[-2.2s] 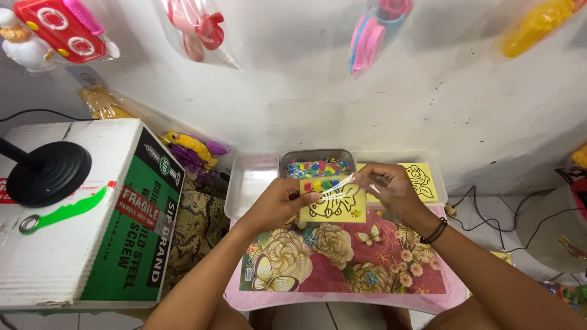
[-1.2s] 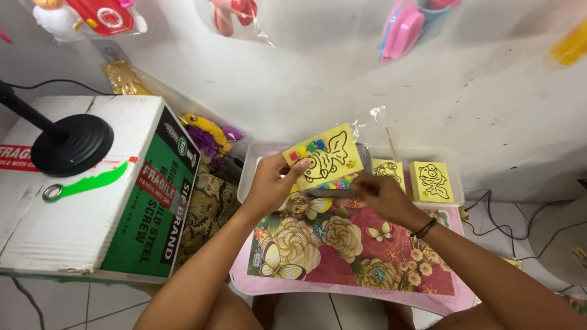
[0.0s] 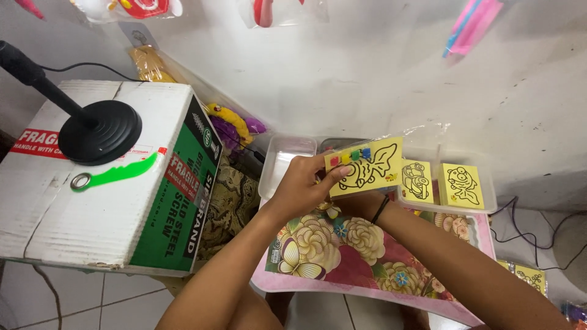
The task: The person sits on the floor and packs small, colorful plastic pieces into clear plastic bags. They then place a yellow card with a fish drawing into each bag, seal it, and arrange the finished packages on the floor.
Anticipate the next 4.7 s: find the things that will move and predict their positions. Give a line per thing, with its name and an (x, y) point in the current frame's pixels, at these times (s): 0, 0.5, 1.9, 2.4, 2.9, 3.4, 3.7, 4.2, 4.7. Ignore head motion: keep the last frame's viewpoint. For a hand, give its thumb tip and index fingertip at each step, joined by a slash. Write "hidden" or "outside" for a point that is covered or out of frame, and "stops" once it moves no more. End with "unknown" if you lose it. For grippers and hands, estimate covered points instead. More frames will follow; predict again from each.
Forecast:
yellow fish card with colorful pieces in a clear bag: (364, 167) (369, 167) (374, 168) (391, 174) (402, 175) (405, 177) (398, 174) (392, 175) (389, 174)
left hand: (349, 171)/(343, 166) (356, 170)/(349, 166) (360, 170)/(354, 169) (376, 175)/(369, 173) (388, 176)/(382, 172) (391, 178)/(385, 172) (386, 176)/(379, 173) (378, 177)/(373, 172) (376, 177)/(369, 178)
right hand: (341, 213)/(332, 195) (359, 226)/(350, 210) (349, 183)/(338, 174) (378, 213)/(369, 204) (388, 226)/(384, 223) (386, 228)/(385, 227) (384, 229)/(382, 226) (384, 223)/(383, 222) (385, 219)/(383, 219)

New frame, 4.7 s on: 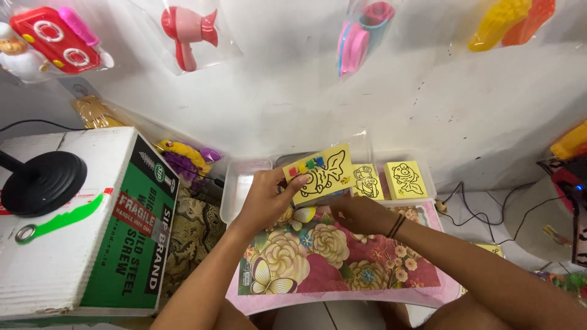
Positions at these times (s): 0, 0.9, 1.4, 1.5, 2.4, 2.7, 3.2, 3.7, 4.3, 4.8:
yellow fish card with colorful pieces in a clear bag: (318, 174) (322, 189) (326, 189) (326, 188) (341, 196) (338, 198) (332, 193) stops
left hand: (306, 179)/(304, 181) (305, 188)/(306, 191) (312, 191)/(311, 193) (312, 191)/(311, 192) (317, 191)/(324, 201) (327, 203)/(330, 204) (319, 197)/(318, 200) (320, 199)/(323, 199) stops
right hand: (340, 217)/(339, 217) (395, 176)/(390, 169) (386, 181)/(383, 174) (389, 178)/(387, 171) (359, 201)/(353, 192) (355, 203)/(347, 195) (359, 189)/(352, 183) (352, 190)/(341, 174) (347, 201)/(338, 183) (349, 195)/(339, 179)

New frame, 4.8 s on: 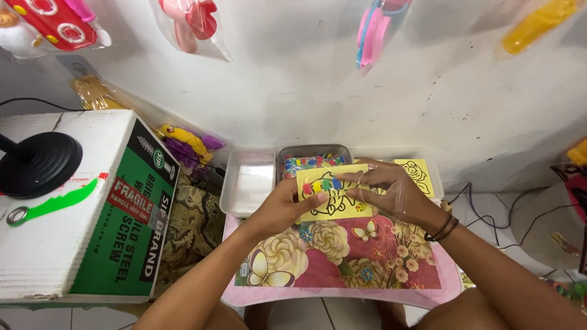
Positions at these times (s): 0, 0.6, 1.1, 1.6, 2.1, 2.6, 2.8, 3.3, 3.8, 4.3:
yellow fish card with colorful pieces in a clear bag: (334, 192) (324, 192) (266, 172) (273, 174) (283, 171) (297, 168) (300, 167) (307, 152) (334, 176) (332, 178)
left hand: (318, 199)/(324, 194) (310, 196)/(315, 194) (259, 178)/(262, 177) (264, 181)/(264, 180) (272, 176)/(276, 175) (285, 173)/(288, 174) (288, 174)/(291, 175) (297, 165)/(301, 163) (325, 192)/(322, 175) (336, 200)/(328, 180)
right hand: (350, 192)/(340, 175) (339, 194)/(331, 177) (337, 187)/(328, 175) (298, 206)/(275, 199) (300, 218)/(288, 205) (293, 215)/(296, 202) (287, 211)/(298, 202) (318, 175)/(321, 182) (348, 174)/(341, 166) (346, 195)/(352, 140)

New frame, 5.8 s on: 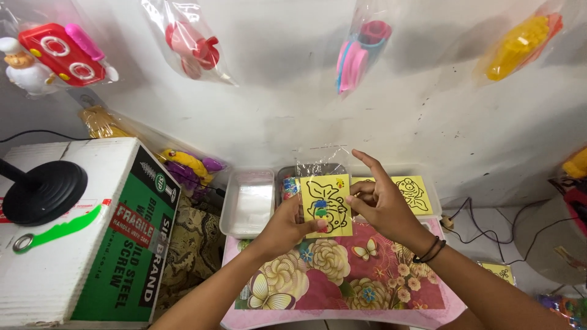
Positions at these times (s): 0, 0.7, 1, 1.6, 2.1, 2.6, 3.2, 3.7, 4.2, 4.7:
yellow fish card with colorful pieces in a clear bag: (326, 205) (325, 208) (321, 211) (332, 208) (331, 214) (326, 210) (342, 215) (352, 227) (353, 234) (355, 239)
left hand: (323, 225)/(325, 208) (325, 220)/(315, 189) (335, 217)/(313, 186) (311, 192)/(290, 159) (309, 203)/(311, 185) (303, 198)/(304, 197) (318, 216)/(318, 222) (325, 213)/(328, 209) (330, 218)/(334, 214) (333, 219)/(337, 213)
right hand: (352, 200)/(355, 151) (350, 204)/(356, 150) (345, 209)/(348, 153) (356, 205)/(349, 160) (353, 207)/(339, 178) (352, 203)/(343, 200) (363, 198)/(360, 204) (371, 207)/(365, 209) (380, 210)/(371, 209) (378, 223)/(377, 221)

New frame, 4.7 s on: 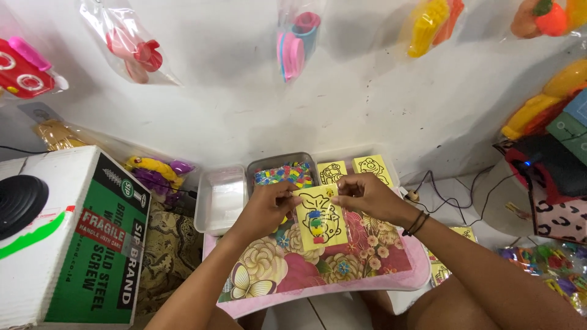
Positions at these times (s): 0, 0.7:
yellow fish card with colorful pieces in a clear bag: (320, 216) (496, 238)
left hand: (297, 201)/(301, 195) (289, 215)/(291, 208)
right hand: (339, 199)/(339, 198) (521, 228)/(520, 232)

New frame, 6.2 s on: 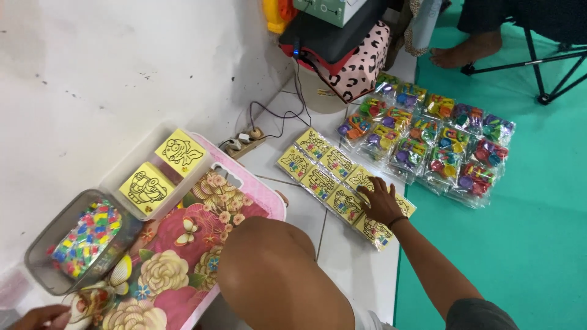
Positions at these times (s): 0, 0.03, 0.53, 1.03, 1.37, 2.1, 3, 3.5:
right hand: (361, 203)/(358, 188) (359, 199)/(356, 185) (286, 183)/(279, 170) (138, 269)/(123, 255) (157, 273)/(135, 271) (194, 240)/(181, 238) (189, 240)/(176, 237) (81, 267)/(126, 244)

